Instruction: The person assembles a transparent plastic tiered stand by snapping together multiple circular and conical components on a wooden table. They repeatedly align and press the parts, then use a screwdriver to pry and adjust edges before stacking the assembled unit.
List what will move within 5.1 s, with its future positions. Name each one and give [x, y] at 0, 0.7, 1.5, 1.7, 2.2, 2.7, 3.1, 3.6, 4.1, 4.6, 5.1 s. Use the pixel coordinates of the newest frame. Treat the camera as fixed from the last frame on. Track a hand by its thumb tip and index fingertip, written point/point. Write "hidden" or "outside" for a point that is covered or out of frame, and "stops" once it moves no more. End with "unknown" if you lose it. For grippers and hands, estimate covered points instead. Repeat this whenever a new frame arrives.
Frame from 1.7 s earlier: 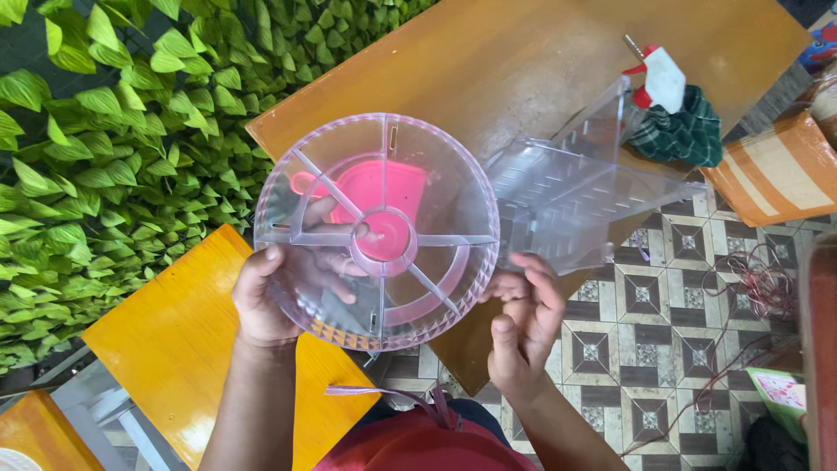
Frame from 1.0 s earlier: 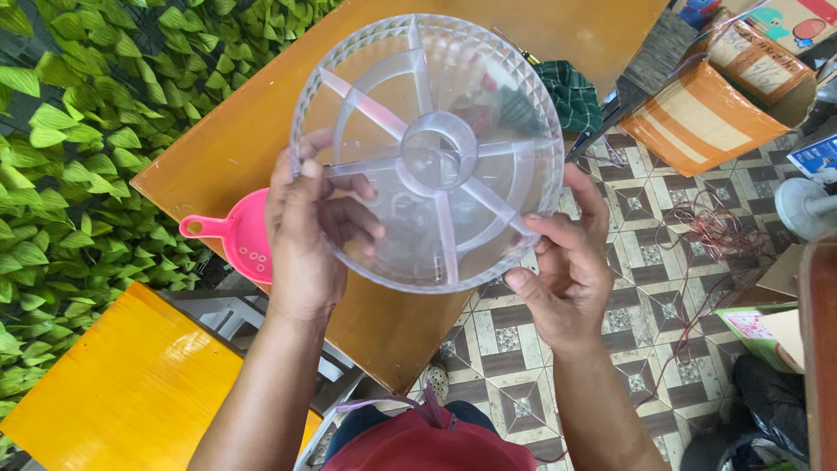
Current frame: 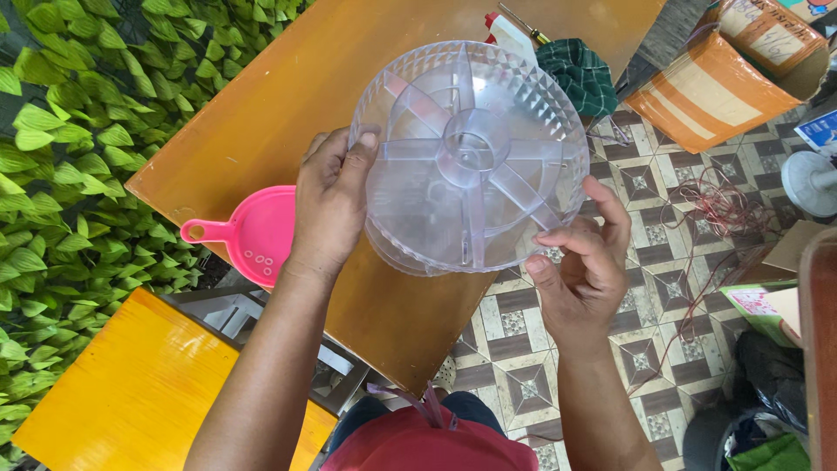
clear round plastic tray: [468, 157] [469, 160] [464, 142] [466, 138] [460, 139] [456, 142] [463, 148] [450, 129] [453, 127] [464, 123] [464, 123]
clear plastic stand with upright dividers: [442, 200] [442, 200] [431, 192] [431, 191] [431, 191] [433, 195] [437, 198] [429, 193] [433, 190] [447, 182] [447, 182]
left hand: [369, 139]/[373, 133] [458, 257]/[448, 236] [456, 258]/[457, 235] [458, 259]/[456, 236] [462, 261]/[456, 239] [460, 262]/[454, 244] [450, 257]/[441, 221] [372, 186]/[379, 165] [491, 278]/[455, 265] [460, 261]/[469, 236] [294, 341]/[283, 328]
right hand: [524, 258]/[542, 239] [530, 263]/[545, 242] [523, 243]/[540, 224] [522, 238]/[540, 220] [494, 265]/[505, 244] [483, 258]/[487, 243] [560, 205]/[600, 174] [453, 246]/[460, 227] [478, 237]/[483, 214] [481, 258]/[479, 254] [318, 280]/[313, 271]

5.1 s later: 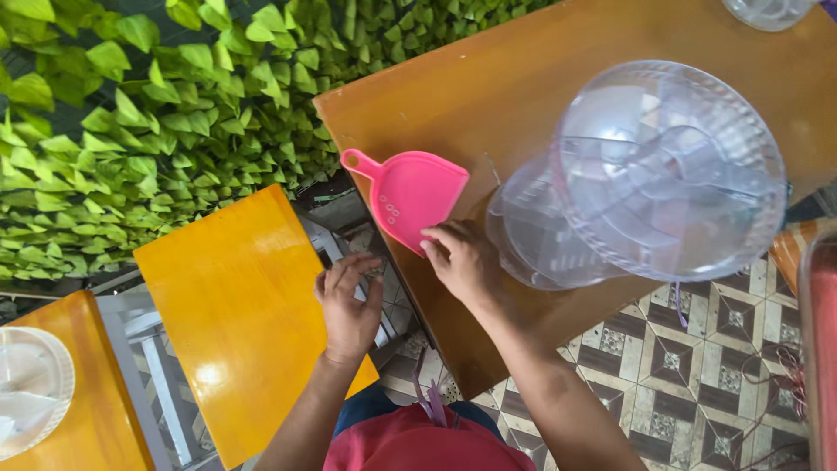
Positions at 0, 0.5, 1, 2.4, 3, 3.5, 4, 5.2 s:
clear round plastic tray: [670, 171] [670, 171] [670, 171] [670, 171] [682, 184] [692, 186] [707, 189] [716, 188]
small clear rubber ring: [395, 213] [407, 209] [470, 277] hidden hidden hidden [678, 277] hidden
left hand: [379, 281]/[378, 266] [369, 274]/[371, 265] [458, 285]/[458, 273] [662, 250]/[653, 246] [646, 255]/[624, 256] [638, 269]/[630, 264] [649, 279]/[646, 261] [638, 295]/[650, 260]
right hand: [427, 242]/[428, 232] [412, 214]/[415, 206] [474, 284]/[476, 275] [642, 290]/[718, 261] [619, 290]/[675, 268] [628, 291]/[677, 270] [625, 292]/[675, 274] [621, 288]/[669, 277]

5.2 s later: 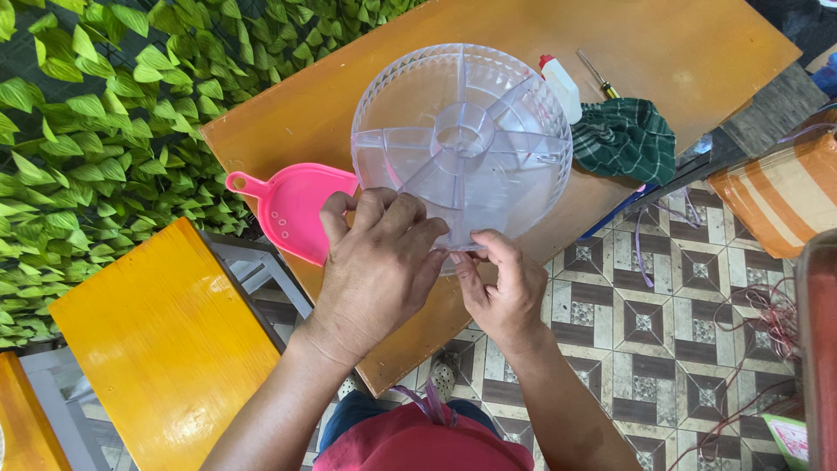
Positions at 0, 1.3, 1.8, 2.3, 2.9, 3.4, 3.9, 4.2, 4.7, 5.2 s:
clear round plastic tray: [462, 147] [463, 147] [467, 149] [465, 148] [481, 134] [473, 128] stops
small clear rubber ring: [284, 234] [284, 234] [284, 234] [284, 234] [284, 234] [285, 237] [286, 239] [287, 240] [391, 270] hidden
left hand: [438, 259]/[438, 225] [444, 267]/[444, 230] [444, 263]/[442, 242] [472, 279]/[439, 243] [388, 183]/[393, 159] [297, 237]/[288, 220] [265, 271]/[264, 262] [285, 263]/[281, 251] [401, 286]/[398, 272] [479, 209]/[475, 203]
right hand: [454, 254]/[482, 235] [447, 259]/[481, 238] [465, 265]/[497, 240] [509, 196]/[512, 168] [456, 245]/[481, 203] [380, 278]/[383, 273] [307, 236]/[295, 223] [318, 245]/[319, 238] [418, 286]/[419, 278] [493, 254]/[547, 202]

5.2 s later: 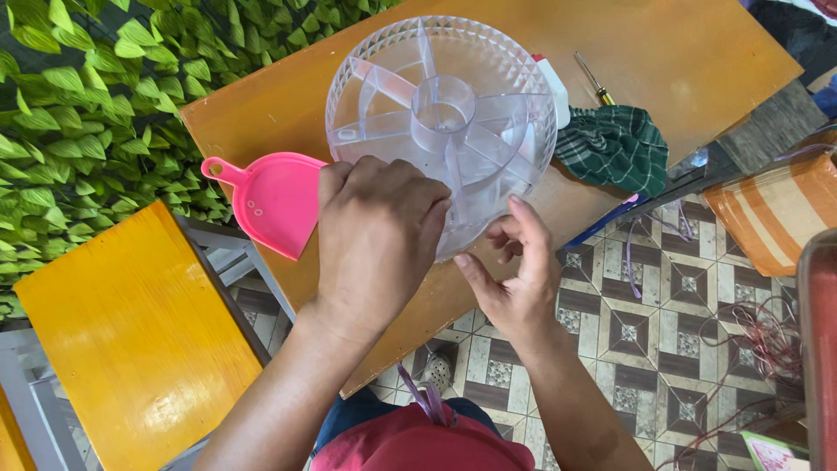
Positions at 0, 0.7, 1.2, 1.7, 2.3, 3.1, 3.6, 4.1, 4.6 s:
clear round plastic tray: [442, 127] [447, 131] [459, 126] [453, 123] [451, 124] [453, 125] [454, 123] [475, 137] [438, 125]
left hand: [443, 211]/[439, 204] [445, 217]/[442, 222] [452, 242]/[451, 217] [443, 239]/[452, 218] [449, 241]/[449, 221] [438, 252]/[408, 251] [415, 228]/[410, 197] [393, 172]/[398, 158] [292, 258]/[285, 241]
right hand: [461, 257]/[515, 207] [450, 241]/[491, 207] [459, 233]/[499, 205] [450, 231]/[491, 201] [453, 236]/[509, 193] [529, 196]/[575, 171] [511, 201]/[513, 189] [442, 260]/[461, 236] [354, 267]/[354, 260]

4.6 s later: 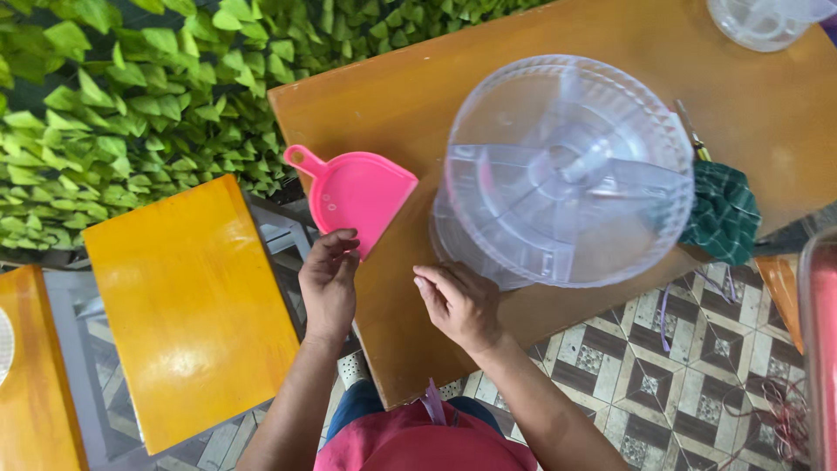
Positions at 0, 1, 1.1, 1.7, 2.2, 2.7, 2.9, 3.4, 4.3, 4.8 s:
clear round plastic tray: [569, 171] [569, 171] [569, 171] [569, 171] [580, 168] [590, 168] [589, 174] stops
small clear rubber ring: [332, 207] [364, 256] [377, 262] hidden hidden hidden hidden hidden hidden hidden
left hand: [356, 252]/[353, 234] [354, 259]/[354, 247] [367, 266]/[369, 254] [521, 249]/[524, 234] [539, 266]/[532, 271] [529, 288]/[529, 267] [529, 301]/[541, 248] [530, 294]/[543, 253] [528, 287]/[541, 246] [534, 292]/[540, 269]
right hand: [422, 278]/[424, 271] [372, 263]/[376, 256] [384, 268]/[388, 261] [527, 296]/[590, 284] [522, 287]/[573, 270] [519, 289]/[566, 264] [520, 286]/[565, 265] [528, 287]/[571, 264] [527, 283]/[563, 267] [527, 278]/[570, 267]

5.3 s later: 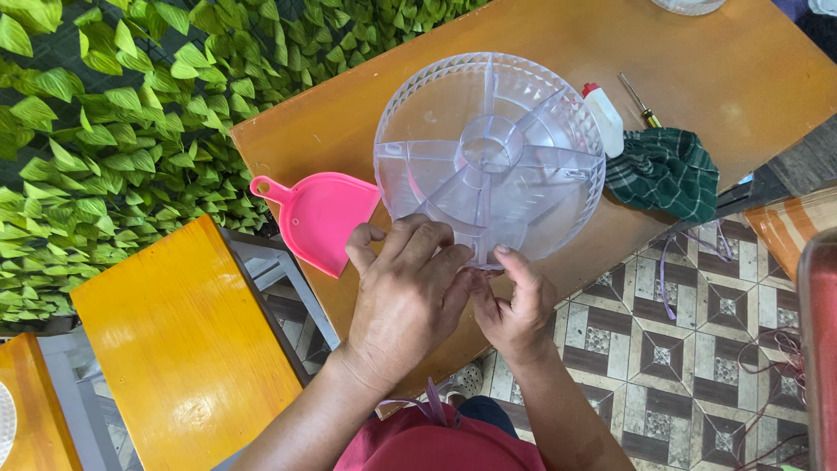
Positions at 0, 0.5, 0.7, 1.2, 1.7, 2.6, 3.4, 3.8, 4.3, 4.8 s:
small clear rubber ring: [296, 221] [296, 221] [296, 221] [296, 221] [296, 221] [296, 221] [319, 259] [332, 281] hidden hidden
left hand: [468, 280]/[463, 253] [470, 277]/[468, 245] [467, 274]/[467, 250] [470, 276]/[467, 259] [482, 288]/[454, 243] [366, 228]/[362, 208] [284, 296]/[288, 288] [340, 291]/[338, 278] [473, 297]/[468, 287] [515, 216]/[504, 215]
right hand: [469, 270]/[503, 249] [474, 275]/[535, 256] [474, 269]/[523, 264] [470, 266]/[478, 257] [543, 215]/[559, 186] [466, 289]/[478, 283] [318, 225]/[320, 219] [363, 288]/[363, 280] [539, 302]/[552, 286] [511, 255]/[552, 198]

